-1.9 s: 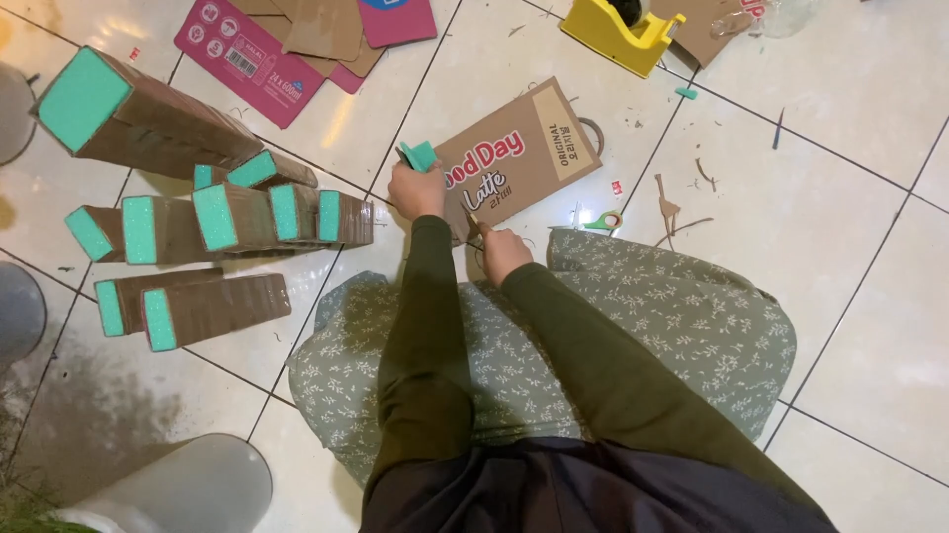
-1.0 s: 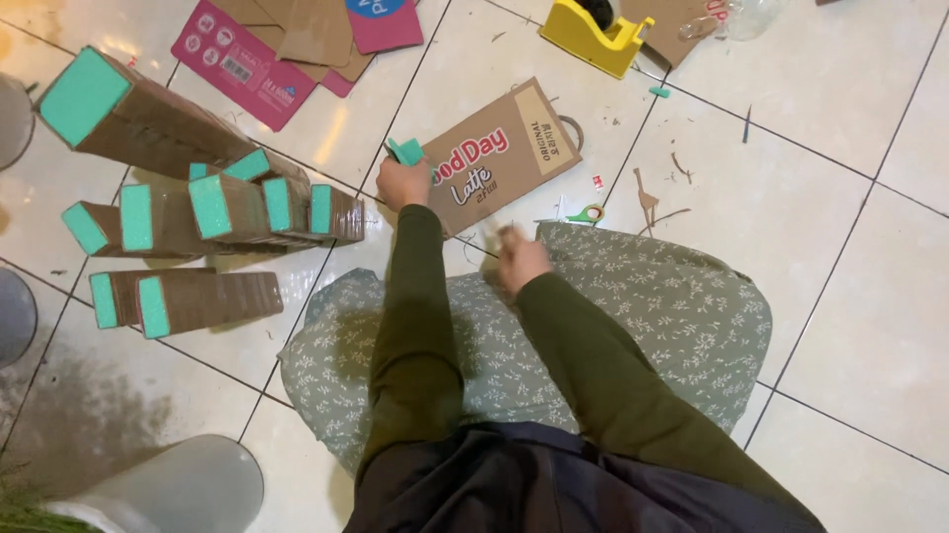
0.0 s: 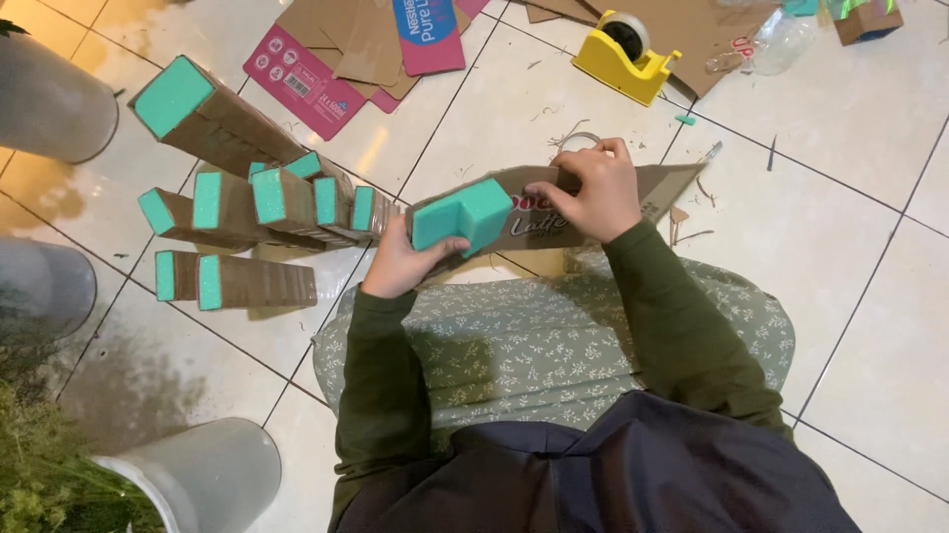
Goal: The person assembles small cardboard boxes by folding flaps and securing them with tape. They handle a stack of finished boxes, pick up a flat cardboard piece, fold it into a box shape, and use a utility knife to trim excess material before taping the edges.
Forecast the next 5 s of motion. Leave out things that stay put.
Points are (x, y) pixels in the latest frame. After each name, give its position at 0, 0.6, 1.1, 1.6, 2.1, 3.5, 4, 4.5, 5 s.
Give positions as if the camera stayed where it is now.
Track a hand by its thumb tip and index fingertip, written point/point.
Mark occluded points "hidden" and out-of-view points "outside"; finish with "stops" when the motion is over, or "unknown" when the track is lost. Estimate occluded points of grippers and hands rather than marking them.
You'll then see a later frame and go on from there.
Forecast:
brown Good Day cardboard sheet: (546, 210) (544, 217) (542, 197) (521, 177) (511, 178) (529, 188) (502, 156) (512, 154) (523, 174)
L-shaped teal foam insert: (464, 218) (484, 215) (481, 198) (495, 185) (481, 181) (502, 192) (496, 194) (506, 194) (496, 204)
left hand: (472, 247)/(464, 207) (491, 242)/(479, 207) (491, 227)/(470, 183) (503, 211)/(463, 174) (496, 204)/(450, 178) (521, 257)/(479, 160) (530, 249)/(474, 165) (542, 261)/(484, 166) (537, 259)/(485, 177)
right hand: (532, 187)/(554, 175) (525, 183)/(540, 183) (547, 180)/(551, 179) (536, 185)/(535, 173) (518, 199)/(514, 157) (516, 199)/(548, 186) (512, 191)/(510, 183) (512, 191)/(511, 181) (502, 205)/(509, 190)

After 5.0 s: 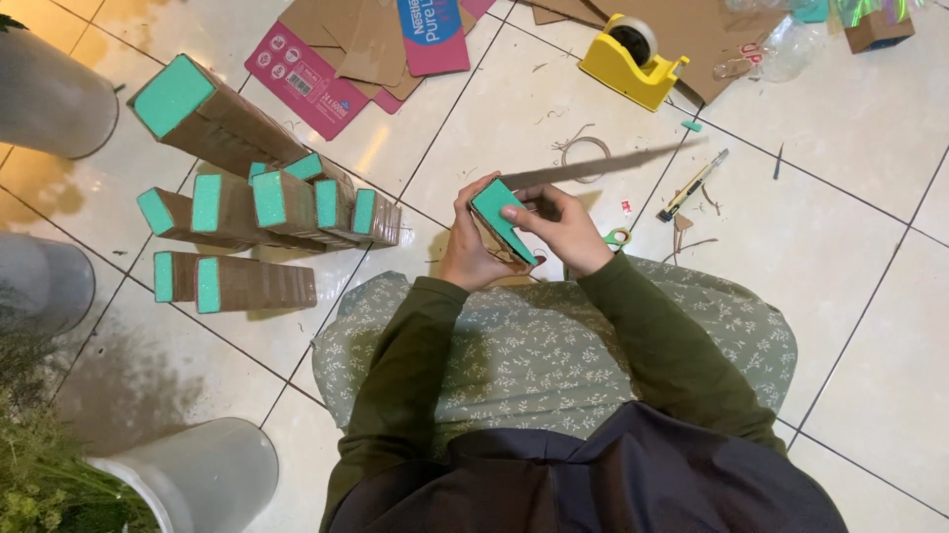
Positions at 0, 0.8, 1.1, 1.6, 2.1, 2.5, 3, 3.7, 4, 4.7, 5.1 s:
brown Good Day cardboard sheet: (526, 181) (513, 192) (495, 233) (535, 177) (529, 175) (532, 189) (523, 185) (532, 187) (518, 190) (497, 189) (496, 192)
L-shaped teal foam insert: (498, 210) (492, 207) (501, 207) (509, 223) (499, 224) (495, 221) (498, 223) (496, 170) (496, 164) (481, 169) (480, 171)
yellow and black utility knife: (692, 185) (692, 185) (692, 185) (692, 185) (692, 185) (692, 185) (692, 185) (701, 176) (707, 181) (521, 170) (524, 169)
left hand: (539, 267)/(487, 183) (527, 248)/(465, 183) (540, 251)/(478, 181) (520, 239)/(504, 200) (513, 237)/(495, 202) (516, 243)/(495, 200) (521, 243)/(499, 198) (465, 181)/(438, 183) (469, 169)/(457, 176) (460, 171)/(433, 186) (458, 180)/(421, 185)
right hand: (504, 212)/(512, 196) (488, 256)/(517, 183) (508, 233)/(518, 192) (531, 257)/(513, 189) (541, 224)/(545, 216) (538, 226)/(542, 217) (509, 256)/(521, 223) (672, 186)/(712, 201) (670, 206)/(705, 204) (523, 193)/(524, 193) (529, 199)/(537, 190)

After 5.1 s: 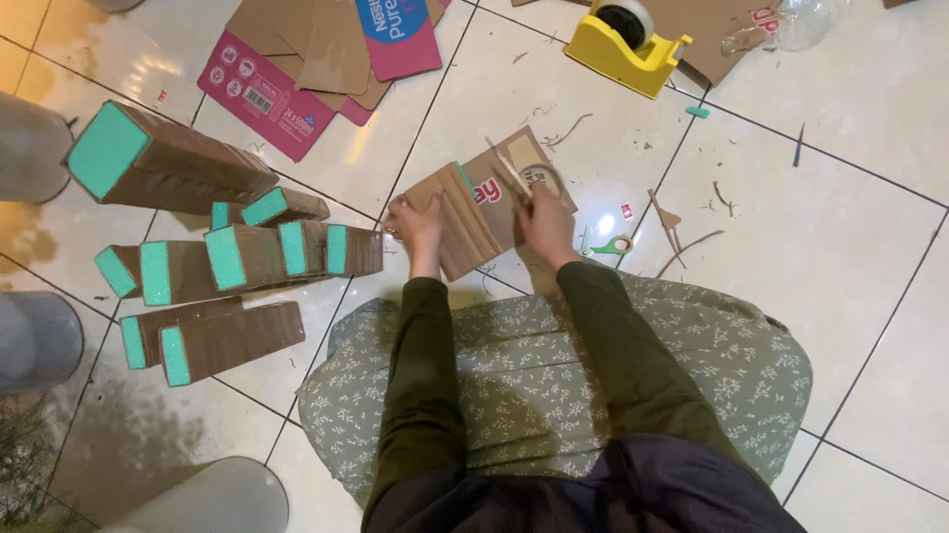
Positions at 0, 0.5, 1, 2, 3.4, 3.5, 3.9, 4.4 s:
yellow and black utility knife: (512, 175) (496, 187) (482, 192) (478, 195) (491, 214) (493, 217) (500, 227) (514, 250)
left hand: (441, 193)/(402, 200) (437, 193)/(436, 174) (438, 194)/(400, 173) (439, 193)/(393, 186) stops
right hand: (518, 211)/(527, 200) (510, 225)/(510, 201) (499, 220)/(490, 196) (494, 219)/(484, 195) (509, 245)/(504, 225) (511, 247)/(505, 227) (519, 258)/(512, 241) (530, 278)/(524, 257)

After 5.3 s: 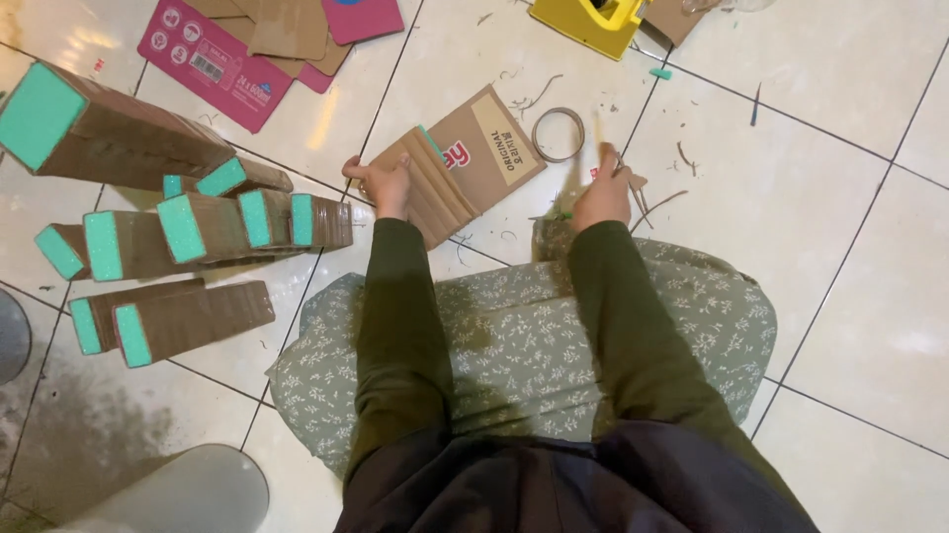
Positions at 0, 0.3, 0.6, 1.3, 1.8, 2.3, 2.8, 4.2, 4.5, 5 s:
brown Good Day cardboard sheet: (455, 163) (451, 165) (449, 173) (433, 183) (431, 165) (440, 198) (473, 207) (464, 198) (464, 182) (463, 192)
L-shaped teal foam insert: (432, 144) (430, 144) (433, 153) (435, 151) (394, 122) (386, 205) (445, 234) (447, 224) (435, 224) (436, 229)
yellow and black utility knife: (602, 142) (622, 127) stops
left hand: (409, 157)/(362, 159) (403, 158)/(358, 162) (410, 163)/(362, 168) (411, 162)/(366, 169) (406, 145)/(360, 129) (432, 218)/(354, 203) (472, 236)/(418, 232) (468, 234)/(430, 213) (461, 223)/(420, 215) (453, 226)/(407, 183)
right hand: (593, 208)/(609, 148) (513, 143)/(517, 125) (475, 155)/(518, 119) (468, 174)/(464, 123) (483, 168)/(491, 132) (475, 233)/(507, 181) (491, 236)/(487, 188) (478, 216)/(484, 209) (462, 210)/(467, 196) (464, 213)/(465, 195)

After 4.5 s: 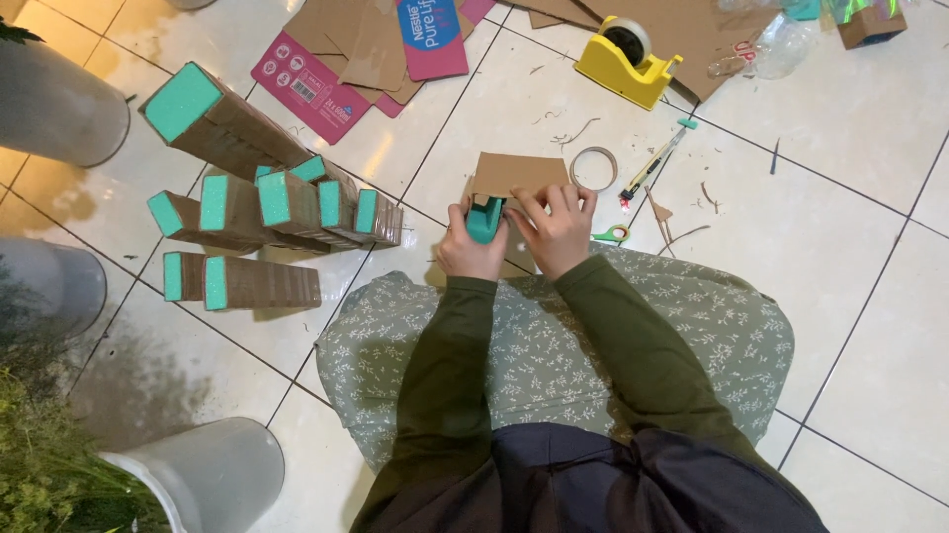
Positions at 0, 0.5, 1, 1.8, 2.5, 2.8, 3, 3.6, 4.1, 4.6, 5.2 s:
brown Good Day cardboard sheet: (513, 184) (511, 192) (516, 205) (535, 210) (525, 203) (504, 202) (503, 199) (501, 196) (499, 206) stops
L-shaped teal foam insert: (482, 221) (484, 223) (482, 220) (474, 215) (467, 210) (459, 210) (451, 216) hidden hidden hidden hidden
yellow and black utility knife: (652, 164) (652, 164) (652, 164) (652, 164) (652, 164) (652, 164) (652, 164) (652, 164) (652, 164) (652, 164) (624, 183)
left hand: (505, 223)/(471, 211) (498, 223)/(465, 179) (504, 222)/(481, 191) (487, 213)/(466, 193) (492, 206)/(467, 182) (480, 204)/(461, 185) (483, 195)/(466, 189) (478, 160)/(456, 181) (477, 177)/(440, 187) (478, 185)/(452, 188) (475, 185)/(452, 185)
right hand: (509, 205)/(516, 191) (509, 211)/(513, 194) (526, 198)/(520, 180) (562, 196)/(569, 168) (550, 186)/(565, 169) (536, 221)/(536, 205) (493, 270)/(493, 210) (486, 241)/(493, 205) (478, 231)/(487, 209) (587, 168)/(599, 161) (602, 179)/(625, 166)

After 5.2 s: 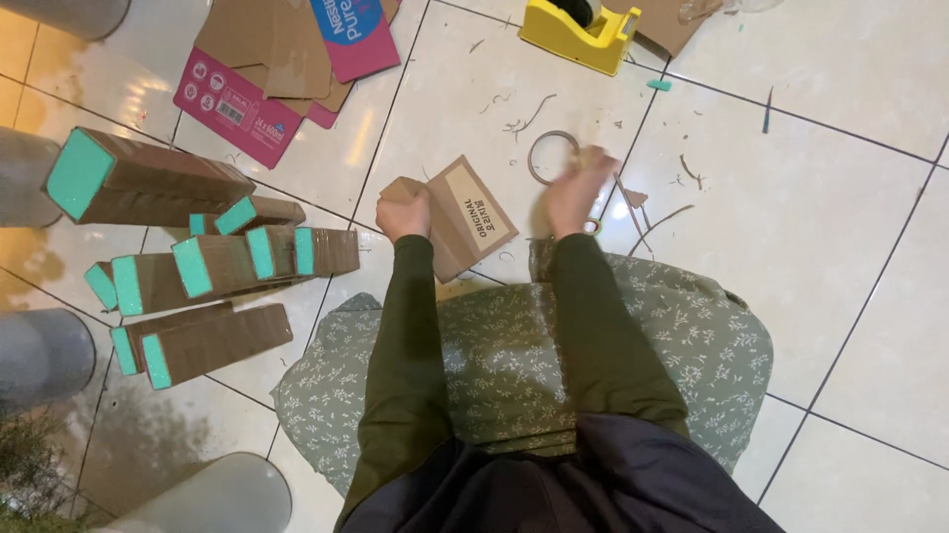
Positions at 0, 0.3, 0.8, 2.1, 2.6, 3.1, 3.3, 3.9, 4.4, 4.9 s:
brown Good Day cardboard sheet: (452, 216) (447, 217) (448, 220) (444, 217) (436, 198) (442, 194) stops
L-shaped teal foam insert: hidden hidden hidden (406, 248) (405, 229) stops
yellow and black utility knife: (590, 169) (452, 189) (457, 189) (493, 194) (481, 203) (478, 233) stops
left hand: (424, 197)/(402, 199) (424, 198)/(398, 199) (426, 202)/(396, 198) (434, 269)/(397, 213) (424, 246)/(420, 221) stops
right hand: (565, 168)/(590, 149) (454, 229)/(458, 219) (462, 213)/(463, 222) (457, 245)/(489, 235) (495, 238)/(490, 230) (487, 263)/(499, 258) (489, 261)/(499, 258) (489, 258)/(500, 252) stops

